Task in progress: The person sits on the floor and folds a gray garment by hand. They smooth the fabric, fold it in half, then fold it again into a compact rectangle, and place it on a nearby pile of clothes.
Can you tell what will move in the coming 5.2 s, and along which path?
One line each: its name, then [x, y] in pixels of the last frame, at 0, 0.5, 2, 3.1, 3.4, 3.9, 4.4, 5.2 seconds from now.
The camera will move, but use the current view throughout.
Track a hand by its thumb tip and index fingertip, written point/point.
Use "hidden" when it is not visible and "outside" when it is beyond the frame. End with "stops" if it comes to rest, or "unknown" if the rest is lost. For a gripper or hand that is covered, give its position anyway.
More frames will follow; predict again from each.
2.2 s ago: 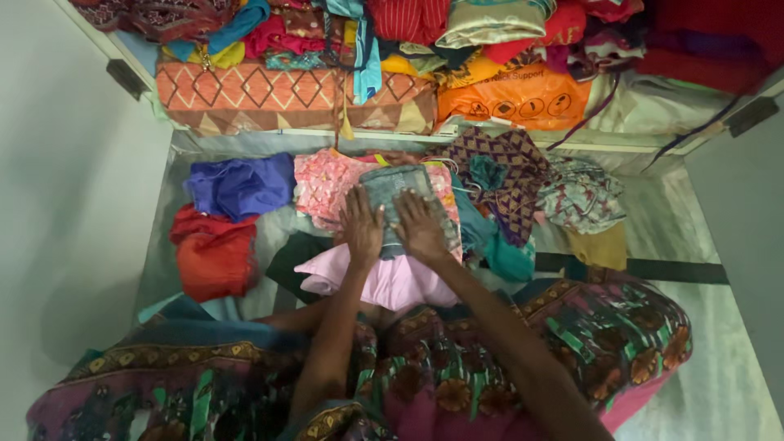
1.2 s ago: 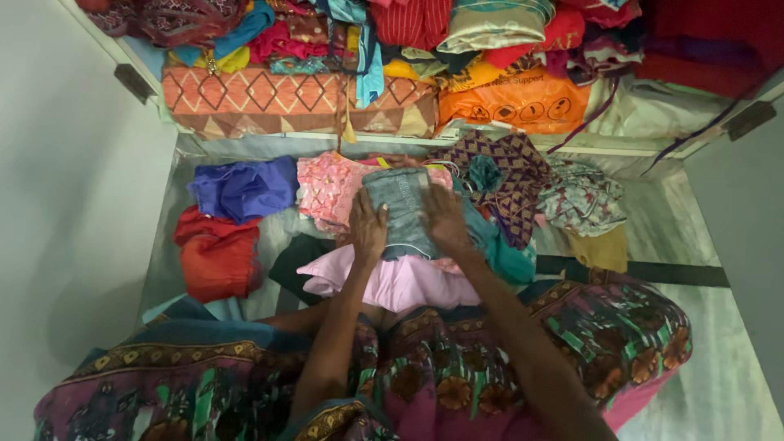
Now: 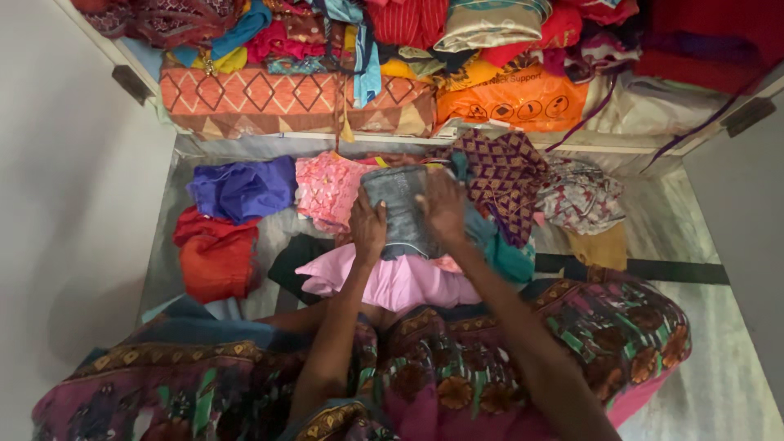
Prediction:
gray garment: [401, 211] [401, 211] [401, 211] [401, 211] [410, 206] [409, 212] [428, 180] [425, 185]
left hand: [384, 203]/[359, 187] [385, 203]/[361, 187] [419, 215]/[399, 184] [378, 199]/[353, 185] [378, 199]/[353, 185] [397, 201]/[375, 196] [419, 175]/[412, 160] [413, 176]/[410, 156]
right hand: [418, 200]/[431, 172] [420, 212]/[428, 187] [430, 213]/[437, 192] [418, 203]/[431, 177] [378, 224]/[380, 196] [435, 194]/[448, 172] [476, 158]/[448, 159] [450, 168]/[437, 167]

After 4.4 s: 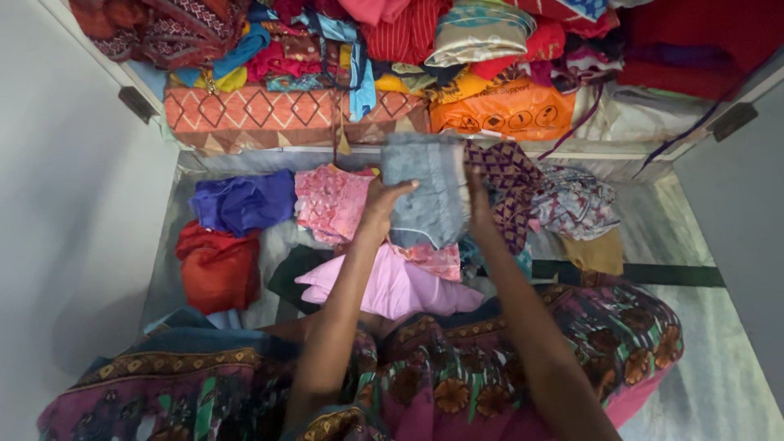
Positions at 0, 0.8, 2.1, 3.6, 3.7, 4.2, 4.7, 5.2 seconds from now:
gray garment: [424, 190] [420, 195] [455, 151] [448, 151] [438, 158] [431, 162] [416, 184] [407, 197]
left hand: [415, 186]/[409, 172] [409, 187]/[406, 168] [414, 175]/[419, 155] [385, 149]/[375, 135] [407, 159]/[389, 133] [400, 188]/[388, 155] [408, 193]/[405, 164] [403, 202]/[402, 171]
right hand: [470, 169]/[444, 171] [445, 178]/[434, 179] [473, 149]/[480, 155] [464, 151]/[466, 138] [454, 158]/[458, 144] [449, 164]/[457, 146] [446, 154]/[444, 146] [421, 194]/[441, 123]

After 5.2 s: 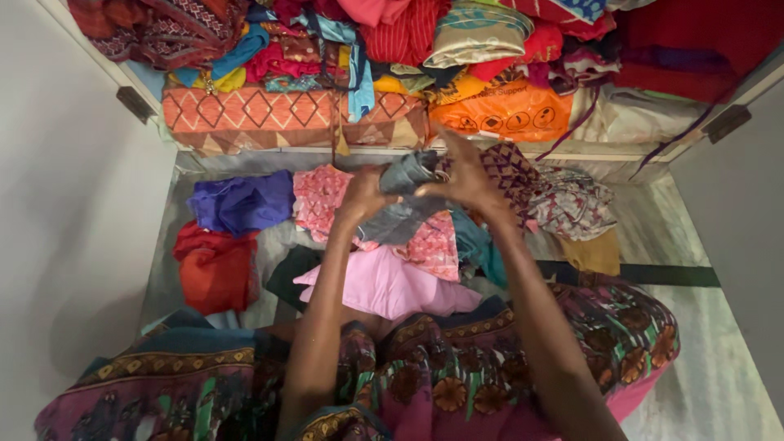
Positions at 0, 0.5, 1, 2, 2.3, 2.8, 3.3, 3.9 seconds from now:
gray garment: [403, 198] [413, 209] [405, 183] [436, 165] [425, 181] [398, 144] [444, 161] [438, 163]
left hand: [400, 203]/[398, 172] [405, 210]/[406, 172] [390, 176]/[387, 156] [412, 196]/[415, 171] [408, 187]/[410, 168] [388, 167]/[372, 132] [445, 199]/[446, 161] [462, 187]/[448, 145]
right hand: [418, 195]/[437, 124] [436, 155]/[431, 151] [486, 145]/[447, 146] [457, 155]/[459, 137] [443, 164]/[442, 150] [451, 152]/[440, 157] [468, 156]/[443, 149] [475, 162]/[448, 143]

